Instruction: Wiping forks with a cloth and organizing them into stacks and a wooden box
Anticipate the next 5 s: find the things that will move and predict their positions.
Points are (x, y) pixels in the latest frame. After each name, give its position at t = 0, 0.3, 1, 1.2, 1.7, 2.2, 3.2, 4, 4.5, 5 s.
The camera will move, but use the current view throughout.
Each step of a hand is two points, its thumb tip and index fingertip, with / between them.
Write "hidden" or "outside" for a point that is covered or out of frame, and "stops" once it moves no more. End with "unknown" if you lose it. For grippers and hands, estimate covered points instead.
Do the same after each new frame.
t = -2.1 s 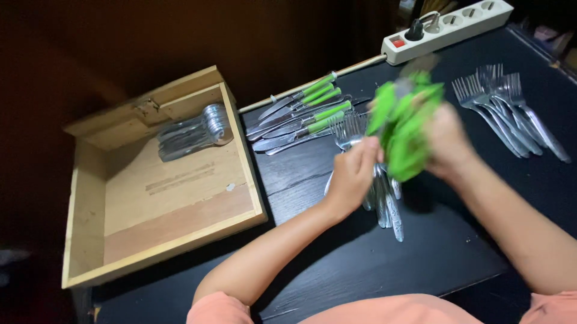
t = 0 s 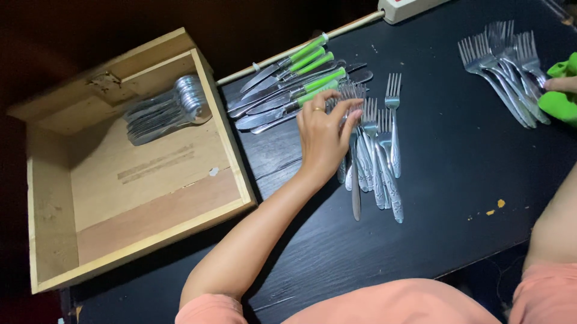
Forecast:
green cloth: (562, 90) (556, 68) (402, 79) (403, 83) (422, 57) (480, 27) (402, 144) (403, 120) (404, 106) (386, 95)
steel fork: (354, 167) (358, 184) stops
steel fork: (541, 79) (546, 29) (393, 77) (407, 74) (396, 88) (389, 94) (368, 111) (369, 153) hidden hidden
steel fork: hidden hidden hidden hidden hidden hidden (569, 72) (438, 73) (382, 73) (390, 81)
left hand: (359, 112)/(359, 102) (363, 115)/(355, 90) (368, 122)/(374, 131) (375, 122)/(369, 143) (380, 118)/(380, 140) (377, 113)/(383, 135) (361, 80)/(373, 80) (368, 111)/(359, 100) (384, 124)/(382, 124) (376, 129)/(374, 147)
right hand: (547, 105)/(540, 81) (515, 30)/(523, 32) (388, 89)/(380, 47) (397, 61)/(380, 55) (415, 30)/(413, 24) outside (378, 120)/(383, 136) unknown

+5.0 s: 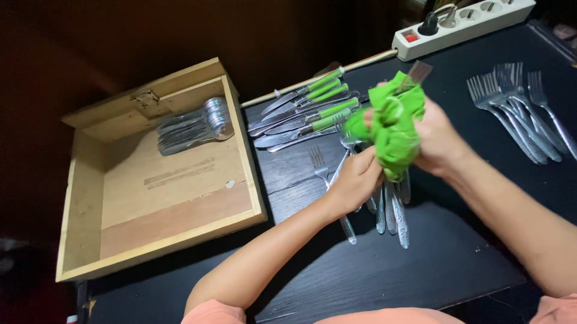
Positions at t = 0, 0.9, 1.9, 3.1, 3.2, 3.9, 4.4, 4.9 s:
green cloth: (395, 124) (433, 96) (387, 171) (526, 85) (537, 78) (406, 118) (419, 113) (399, 132)
steel fork: (397, 112) (400, 133) (367, 141) (378, 174) (378, 174) hidden hidden hidden
steel fork: hidden hidden hidden hidden (536, 54) (411, 109) (417, 115) (410, 101)
left hand: (384, 155)/(382, 172) (392, 152)/(389, 172) (348, 103)/(370, 101) (377, 136)/(362, 113) (378, 134)/(372, 112) (394, 147)/(396, 164) (395, 144)/(395, 166) (388, 153)/(388, 161)
right hand: (388, 107)/(386, 82) (430, 73)/(438, 61) (368, 150)/(372, 156) unknown

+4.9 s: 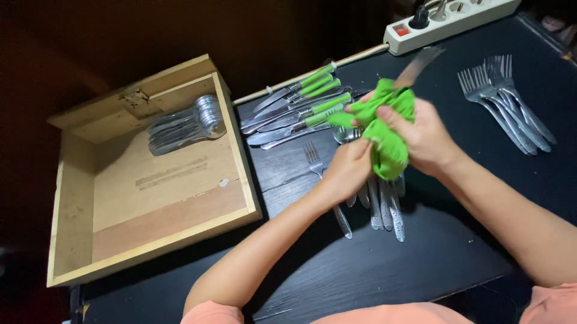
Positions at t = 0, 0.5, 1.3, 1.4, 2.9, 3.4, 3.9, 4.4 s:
green cloth: (386, 126) (385, 164) (535, 104) (535, 107) (397, 108) (408, 93) (461, 60) (415, 111)
steel fork: (397, 95) (346, 105) (351, 168) (355, 168) hidden hidden hidden hidden
steel fork: hidden hidden hidden hidden (399, 108) (395, 112) (395, 111) (429, 80)
left hand: (376, 147)/(377, 155) (307, 70)/(329, 64) (357, 110)/(360, 105) (357, 118)/(357, 114) (378, 140)/(385, 149) (378, 138)/(386, 144) (377, 135)/(387, 144) (366, 115)/(360, 95)
right hand: (379, 109)/(365, 98) (365, 138)/(384, 153) (508, 91)/(533, 92) (512, 98)/(539, 97) (394, 90)/(376, 79) (397, 75)/(392, 68) (469, 44)/(450, 30) (415, 83)/(398, 93)

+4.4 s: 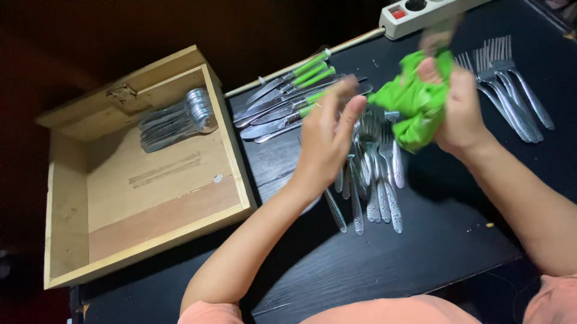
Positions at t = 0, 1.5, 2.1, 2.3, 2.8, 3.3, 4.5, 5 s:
green cloth: (417, 101) (512, 101) (455, 99) (394, 125) (397, 103) (426, 77) (379, 152) (425, 130)
steel fork: (431, 67) (358, 164) hidden hidden hidden hidden hidden hidden
steel fork: hidden hidden (436, 76) (379, 93) (390, 119) (402, 113) (352, 103) (350, 93)
left hand: (365, 106)/(358, 85) (363, 124)/(352, 104) (382, 135)/(381, 110) (380, 148)/(385, 124) (380, 141)/(383, 161) (389, 132)/(390, 157) (331, 76)/(342, 81) (299, 80)/(315, 68)
right hand: (415, 71)/(398, 82) (492, 92)/(531, 91) (438, 83)/(443, 80) (382, 106)/(393, 100) (382, 97)/(385, 75) (395, 75)/(410, 56) (363, 127)/(372, 144) (410, 114)/(408, 124)

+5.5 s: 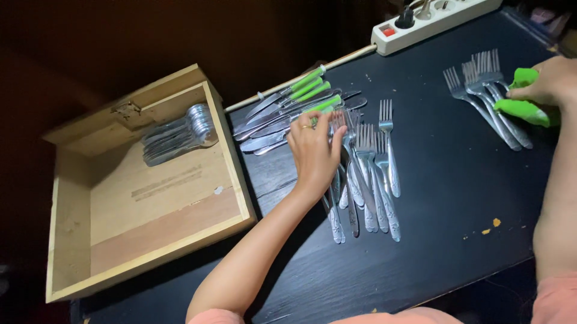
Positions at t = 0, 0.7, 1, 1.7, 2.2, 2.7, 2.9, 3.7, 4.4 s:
green cloth: (526, 101) (383, 128) (369, 115) (402, 91) (390, 107) (372, 171) (372, 167) (479, 124) (400, 133)
steel fork: (433, 105) (355, 109) (368, 118) (375, 121) (355, 107) (347, 130) (327, 119) (343, 165) hidden
left hand: (342, 128)/(334, 117) (353, 147)/(361, 153) (355, 150)/(362, 167) (363, 144)/(364, 167) (350, 134)/(361, 150) (339, 108)/(344, 96) (295, 91)/(315, 84) (336, 121)/(336, 111) (362, 143)/(373, 146)
right hand: (501, 97)/(530, 77) (371, 109)/(375, 98) (381, 96)/(356, 101) (391, 74)/(393, 71) (408, 73)/(387, 71) (352, 142)/(358, 157) (352, 140)/(359, 158) (462, 111)/(485, 101) (382, 103)/(388, 101)

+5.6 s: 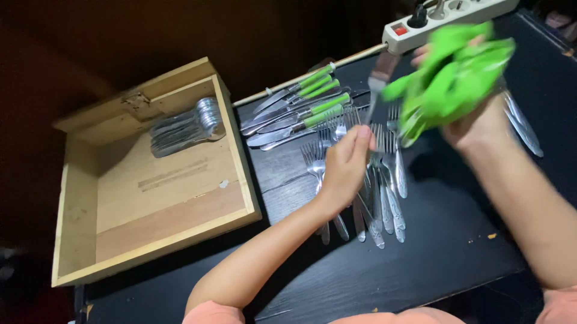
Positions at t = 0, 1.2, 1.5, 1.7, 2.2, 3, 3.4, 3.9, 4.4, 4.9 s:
green cloth: (451, 79) (445, 145) (525, 109) (507, 111) (439, 115) (421, 90) (430, 82) (421, 101) (378, 162) (390, 184)
steel fork: (374, 99) (330, 109) (351, 159) (357, 177) (374, 247) stops
steel fork: hidden hidden hidden hidden (410, 91) (404, 112) (400, 114) (427, 101) (339, 110) (286, 120)
left hand: (367, 133)/(374, 154) (281, 83)/(295, 65) (349, 111)/(347, 97) (361, 137)/(346, 112) (356, 140)/(362, 129) (380, 137)/(383, 164) (381, 135)/(382, 162) (365, 135)/(368, 141) (306, 87)/(326, 75) (257, 74)/(279, 69)
right hand: (471, 46)/(432, 50) (416, 126)/(407, 125) (501, 94)/(511, 85) (488, 102)/(512, 83) (411, 102)/(418, 100) (412, 76)/(418, 56) (438, 63)/(454, 44) (428, 66)/(416, 80) (363, 142)/(350, 136) (360, 196)/(356, 164)

